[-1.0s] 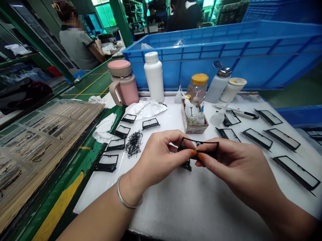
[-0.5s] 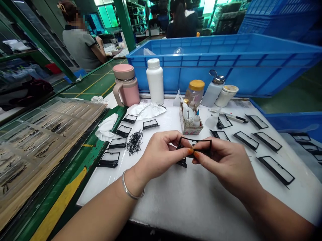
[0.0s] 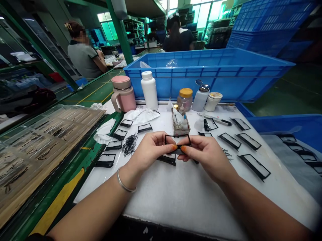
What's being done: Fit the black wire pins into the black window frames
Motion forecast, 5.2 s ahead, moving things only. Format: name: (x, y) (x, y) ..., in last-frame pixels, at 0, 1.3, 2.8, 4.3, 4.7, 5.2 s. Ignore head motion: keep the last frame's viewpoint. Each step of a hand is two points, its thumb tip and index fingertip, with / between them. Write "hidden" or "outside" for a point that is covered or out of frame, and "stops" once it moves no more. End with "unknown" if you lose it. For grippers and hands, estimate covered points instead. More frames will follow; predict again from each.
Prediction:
black window frame with clear pane: (178, 143) (175, 145) (204, 119) (175, 143) (175, 142) (177, 141)
thin black wire pin: hidden hidden (224, 181) (167, 140) (160, 134) (174, 141)
left hand: (179, 146)/(175, 146) (177, 149)/(173, 145) (216, 172)/(220, 178) (175, 141)/(169, 140) (167, 132)/(169, 133) (174, 140)/(176, 141)
right hand: (179, 147)/(177, 147) (181, 146)/(173, 148) (210, 121)/(208, 125) (181, 141)/(173, 145) stops

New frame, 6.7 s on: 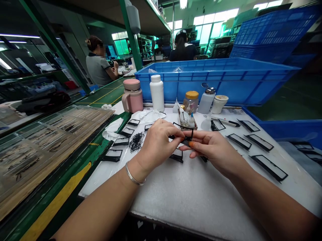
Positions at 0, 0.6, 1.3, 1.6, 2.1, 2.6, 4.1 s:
black window frame with clear pane: (182, 135) (183, 136) (184, 133) (183, 133) (183, 133) (184, 134) (191, 128)
left hand: (182, 136)/(185, 137) (182, 135)/(185, 132) (184, 133)/(180, 126) (183, 133)/(179, 125) (183, 133)/(179, 127) (183, 134)/(180, 127) (177, 128)/(183, 124)
right hand: (185, 141)/(178, 134) (187, 138)/(180, 133) (188, 138)/(180, 133) (189, 140)/(180, 134) (189, 140)/(179, 136) (189, 139)/(179, 136) (199, 131)/(191, 123)

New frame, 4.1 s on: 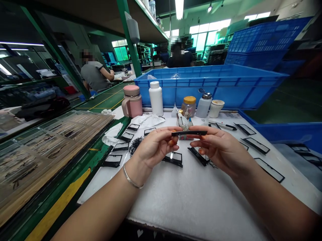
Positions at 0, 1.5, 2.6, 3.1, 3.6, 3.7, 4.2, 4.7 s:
black window frame with clear pane: (189, 133) (194, 134) (192, 129) (151, 110) (154, 141) (155, 141) hidden hidden
black window frame with clear pane: (173, 159) (173, 159) (173, 159) (173, 159) (173, 159) (173, 159) (174, 159) (187, 144)
left hand: (176, 133)/(181, 129) (186, 134)/(184, 144) (179, 131)/(180, 127) (140, 119)/(138, 115) (146, 140)/(145, 139) (148, 141)/(147, 140) (169, 168)/(172, 161) (179, 148)/(181, 149)
right hand: (197, 135)/(189, 128) (202, 128)/(207, 145) (206, 135)/(196, 119) (203, 132)/(203, 112) unknown

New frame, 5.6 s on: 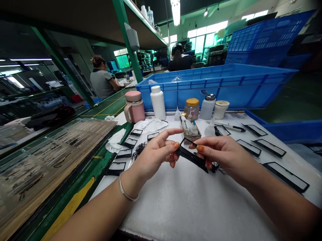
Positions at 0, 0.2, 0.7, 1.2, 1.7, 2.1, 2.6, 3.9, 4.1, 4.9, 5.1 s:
black window frame with clear pane: (193, 154) (193, 154) (191, 152) (188, 147) (190, 137) (201, 127) (204, 125) (191, 140) stops
left hand: (180, 143)/(184, 131) (180, 143)/(185, 132) (178, 145)/(184, 132) (175, 142)/(180, 129) (172, 135)/(172, 124) (207, 165)/(209, 168) (224, 173)/(221, 175) (186, 144)/(182, 144) (190, 148)/(187, 145) (181, 138)/(184, 139) (183, 143)/(185, 138)
right hand: (195, 146)/(191, 151) (194, 147)/(190, 151) (194, 146)/(190, 148) (194, 143)/(192, 151) (200, 138)/(201, 146) (215, 127)/(215, 135) (220, 124)/(218, 133) (197, 139)/(197, 147) (193, 144)/(192, 152) (195, 142)/(195, 150) (195, 142)/(195, 150)

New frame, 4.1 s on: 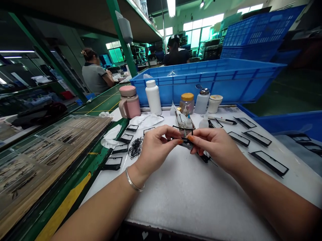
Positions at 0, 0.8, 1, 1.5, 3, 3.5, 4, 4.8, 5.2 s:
left hand: (184, 140)/(181, 137) (176, 131)/(178, 131) (177, 135)/(179, 131) (177, 133)/(178, 135) (178, 137)/(177, 138) (187, 143)/(185, 144) (184, 142)/(181, 143) stops
right hand: (187, 136)/(187, 143) (189, 135)/(189, 142) (189, 134)/(190, 142) (189, 134)/(191, 143) (188, 135)/(188, 143) (185, 139)/(183, 147) (186, 140)/(182, 146) (186, 143)/(182, 147) (183, 145)/(181, 146)

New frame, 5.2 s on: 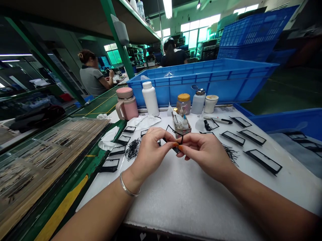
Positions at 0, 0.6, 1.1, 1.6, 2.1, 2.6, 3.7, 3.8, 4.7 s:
black window frame with clear pane: (174, 137) (175, 137) (175, 137) (175, 138) (174, 137) (173, 137) (176, 139) (175, 138) (181, 134)
left hand: (177, 141)/(175, 143) (178, 142)/(177, 143) (173, 137)/(165, 128) (175, 139)/(167, 128) (174, 137)/(166, 128) (174, 138)/(165, 128) (176, 140)/(165, 128) (177, 140)/(165, 128) (135, 140)/(140, 140)
right hand: (178, 146)/(176, 147) (179, 145)/(178, 146) (179, 145)/(178, 145) (178, 144)/(180, 147) (180, 143)/(178, 144) (181, 143)/(179, 143) (180, 142)/(179, 145) (180, 142)/(179, 146) (183, 136)/(184, 141)

